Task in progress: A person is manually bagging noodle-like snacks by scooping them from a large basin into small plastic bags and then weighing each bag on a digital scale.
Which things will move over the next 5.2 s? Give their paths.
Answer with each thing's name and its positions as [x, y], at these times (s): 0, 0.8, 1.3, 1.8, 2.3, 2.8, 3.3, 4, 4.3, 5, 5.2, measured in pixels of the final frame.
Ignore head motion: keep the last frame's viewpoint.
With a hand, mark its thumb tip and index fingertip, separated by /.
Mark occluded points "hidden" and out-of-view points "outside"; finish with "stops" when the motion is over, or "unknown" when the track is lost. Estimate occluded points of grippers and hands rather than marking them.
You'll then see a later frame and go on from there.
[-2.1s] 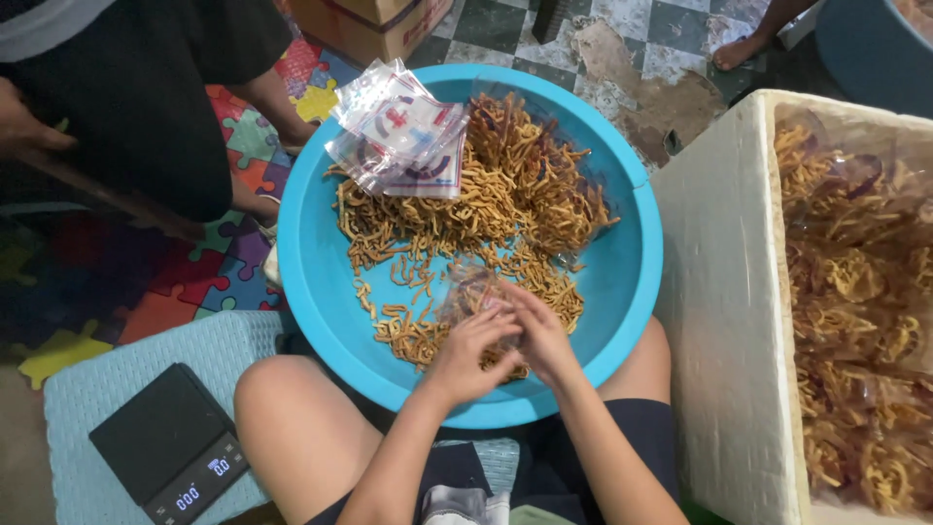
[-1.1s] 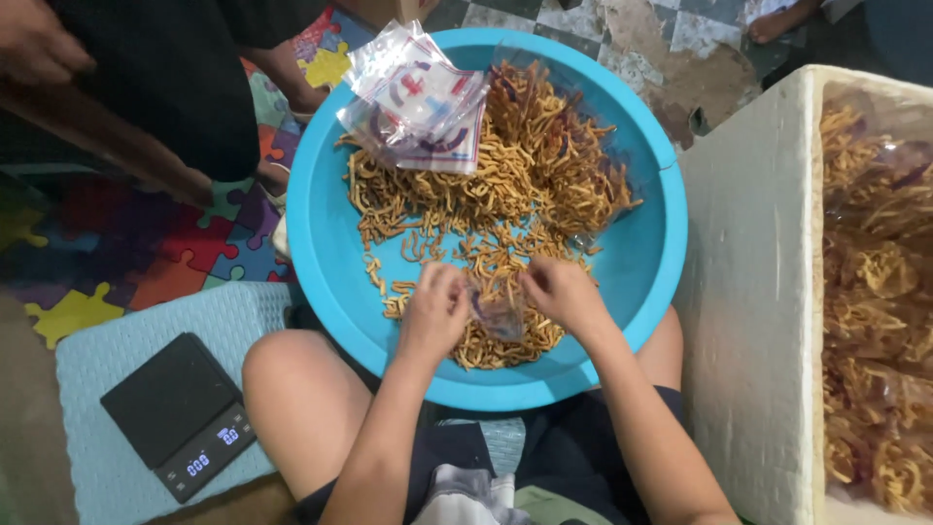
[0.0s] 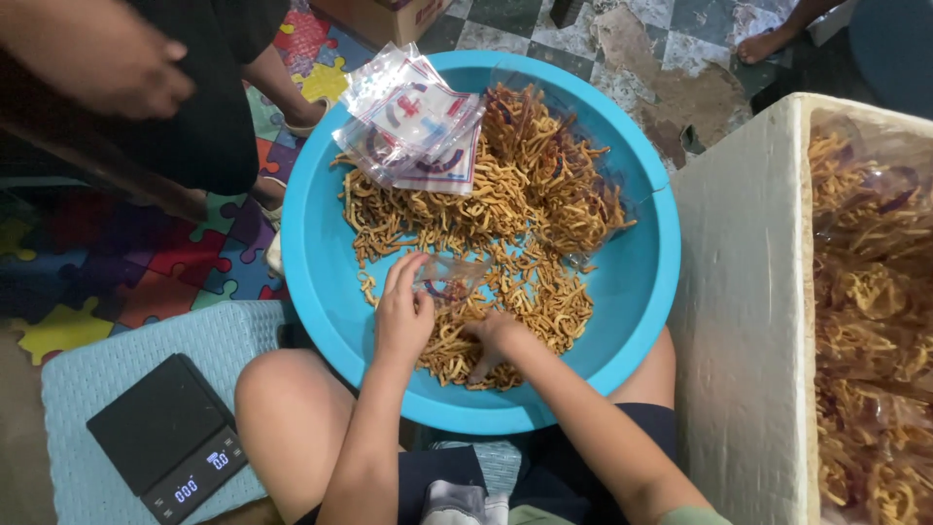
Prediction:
small clear printed plastic bag: [449, 281] [458, 287] [448, 289] [470, 319] [469, 319] [467, 309] [477, 306] [463, 300] [404, 272] [417, 271] [421, 271]
handful of noodle snacks: hidden [479, 335] [554, 285] [474, 287] [461, 307] [466, 299] hidden hidden hidden hidden hidden
handful of noodle snacks: hidden hidden hidden hidden hidden hidden hidden hidden hidden [457, 304] [498, 292]
left hand: [416, 291]/[425, 256] [424, 296]/[436, 260] [439, 309]/[440, 267] [478, 336]/[477, 316] [488, 336]/[477, 278] [482, 317]/[471, 286] [472, 331]/[480, 283] [458, 321]/[462, 267] [398, 298]/[386, 243] [413, 296]/[402, 245] [420, 296]/[408, 246]
right hand: [470, 386]/[462, 332] [480, 380]/[470, 333] [536, 308]/[544, 267] [478, 307]/[474, 270] [471, 331]/[459, 297] [471, 308]/[448, 287] [475, 279]/[475, 274] [469, 291]/[470, 286] [467, 277]/[470, 275] [459, 324]/[457, 309] [489, 300]/[491, 284]

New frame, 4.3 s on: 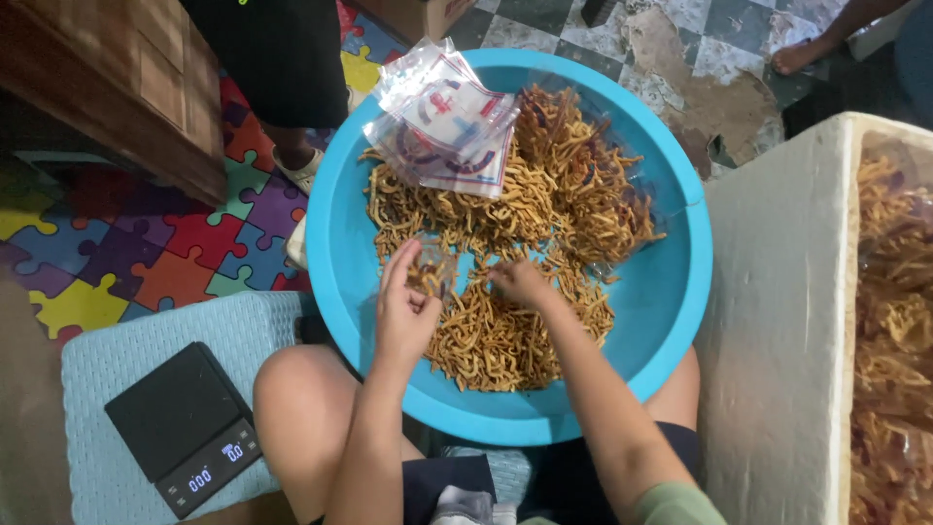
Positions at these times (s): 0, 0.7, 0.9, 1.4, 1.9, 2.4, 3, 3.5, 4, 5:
small clear printed plastic bag: [432, 274] [445, 274] [449, 275] [489, 304] [482, 313] [488, 312] [503, 311] [502, 328] [509, 315] [507, 319]
handful of noodle snacks: hidden [478, 307] [522, 299] [536, 278] [492, 301] [489, 305] hidden hidden hidden hidden
left hand: [425, 301]/[415, 244] [440, 299]/[431, 247] [447, 300]/[438, 249] [479, 325]/[483, 269] [487, 289]/[480, 260] [494, 335]/[498, 273] [497, 341]/[507, 283] [507, 348]/[521, 301] [501, 333]/[506, 282] [450, 283]/[453, 256]
right hand: [488, 280]/[491, 277] [478, 327]/[476, 311] [513, 307]/[515, 289] [545, 271]/[544, 255] [494, 299]/[496, 290] [491, 317]/[495, 277] [512, 320]/[519, 277] [499, 324]/[500, 322] [531, 312]/[526, 307] [529, 318]/[536, 323]

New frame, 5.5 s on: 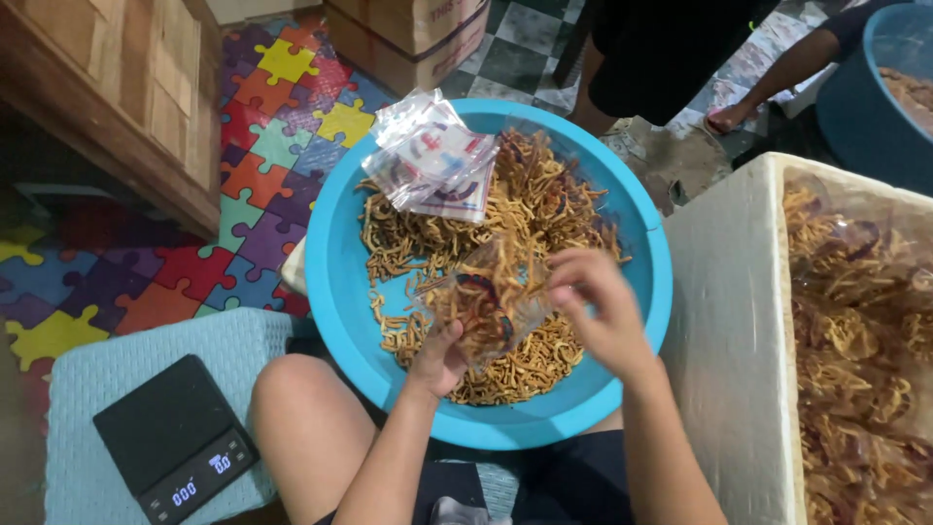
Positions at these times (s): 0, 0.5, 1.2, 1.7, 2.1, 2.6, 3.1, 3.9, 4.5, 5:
small clear printed plastic bag: [481, 303] [495, 311] [483, 308] [485, 310] [501, 345] [505, 331] [504, 337] [475, 313] [545, 288] [560, 242]
long curved noodle snack: hidden hidden [578, 270] [616, 267] hidden hidden hidden hidden hidden hidden
left hand: [458, 319]/[473, 294] [458, 324]/[479, 306] [433, 310]/[470, 297] [464, 327]/[473, 302] [504, 364]/[513, 324] [483, 349]/[492, 314] [487, 355]/[496, 320] [455, 307]/[476, 297] [439, 294]/[436, 293] [452, 288]/[450, 284]
right hand: [553, 289]/[548, 291] [563, 251]/[548, 239] [613, 308]/[614, 290] [638, 312]/[630, 296] [555, 333]/[547, 331] [582, 309]/[578, 282] [554, 317]/[546, 314] [542, 329]/[531, 312] [572, 273]/[573, 288] [578, 232]/[581, 227]

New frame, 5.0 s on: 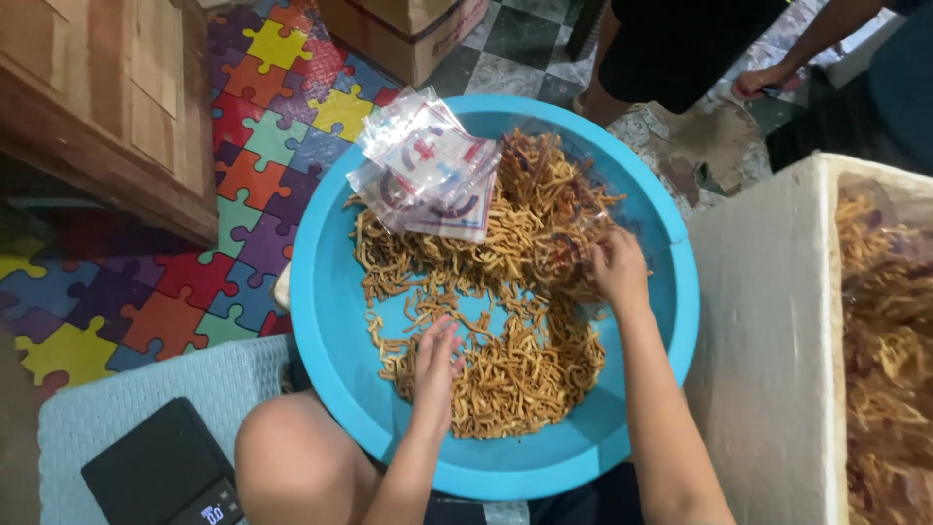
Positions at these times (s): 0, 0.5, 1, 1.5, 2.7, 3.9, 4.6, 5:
small clear printed plastic bag: hidden hidden [447, 187] [475, 303] [517, 425] [511, 402] [291, 242] [258, 221]
left hand: [448, 331]/[448, 319] [443, 328]/[443, 314] [421, 326]/[413, 305] [456, 327]/[465, 333] [523, 414]/[525, 441] [484, 418]/[508, 375] [273, 290]/[249, 241] [254, 284]/[214, 250]
right hand: [591, 249]/[594, 244] [424, 233]/[422, 256] [446, 205]/[442, 222] [492, 333]/[488, 358] [523, 446]/[532, 452] [525, 423]/[524, 388] [411, 346]/[410, 328] [358, 290]/[361, 247]

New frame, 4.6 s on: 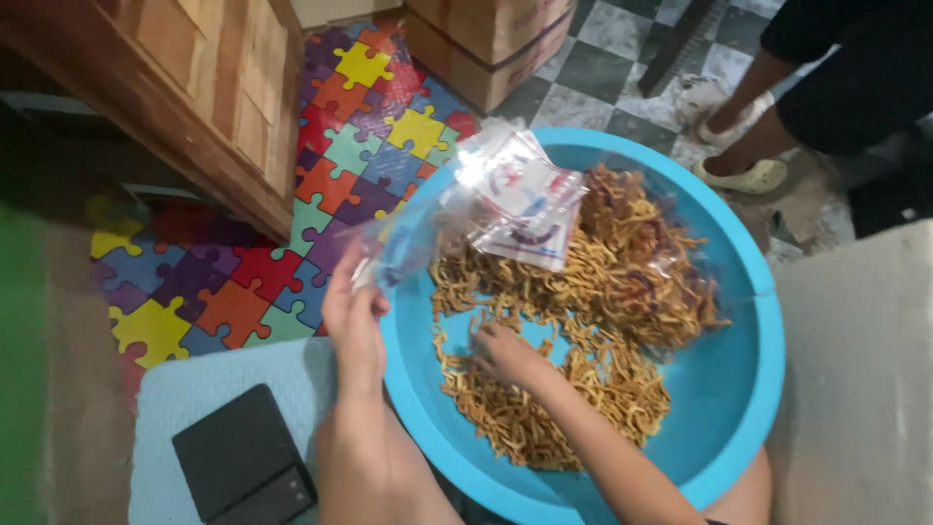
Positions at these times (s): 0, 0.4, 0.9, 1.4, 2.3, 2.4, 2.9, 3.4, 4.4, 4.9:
small clear printed plastic bag: [394, 248] [361, 225] [387, 235] [394, 234] [403, 245] [408, 244] [398, 275] [506, 383] [532, 420] [544, 418]
handful of noodle snacks: hidden hidden hidden hidden [480, 395] [476, 400] [488, 402] [593, 379] [581, 384] [585, 404]
left hand: [374, 290]/[357, 243] [352, 283]/[320, 247] [368, 283]/[340, 243] [369, 281]/[349, 241] [376, 293]/[362, 254] [377, 292]/[363, 254] [368, 314]/[352, 274] [464, 405]/[475, 353] [548, 430]/[555, 395] [563, 430]/[552, 377]
right hand: [474, 360]/[474, 341] [426, 298]/[434, 257] [453, 359]/[471, 354] [451, 367]/[458, 336] [475, 427]/[483, 369] [488, 437]/[478, 375] [481, 434]/[482, 376] [597, 387]/[597, 363] [599, 385]/[572, 370] [585, 427]/[592, 358]

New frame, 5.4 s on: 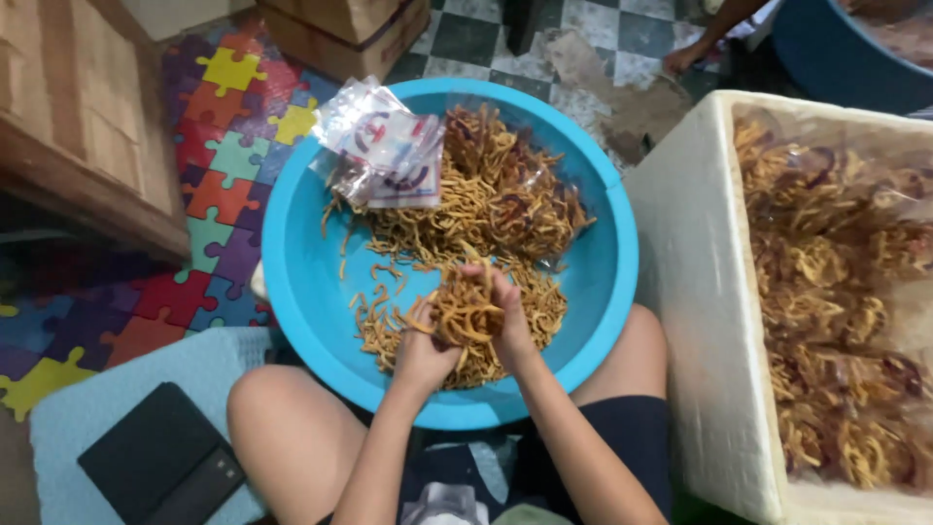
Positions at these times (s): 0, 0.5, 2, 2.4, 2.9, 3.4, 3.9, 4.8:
handful of noodle snacks: [465, 308] [477, 309] [449, 307] [450, 311] [448, 313] [453, 310] [451, 318] [445, 323]
left hand: [462, 346]/[445, 299] [460, 342]/[456, 290] [443, 342]/[442, 308] [448, 342]/[454, 302] [447, 344]/[451, 301] [436, 333]/[441, 296] [446, 344]/[454, 299] [424, 334]/[442, 307]
right hand: [524, 289]/[463, 269] [548, 265]/[493, 264] [466, 305]/[455, 316] [469, 305]/[463, 320] [452, 310]/[458, 307] [473, 307]/[471, 305] [448, 330]/[454, 331] [466, 328]/[465, 321]

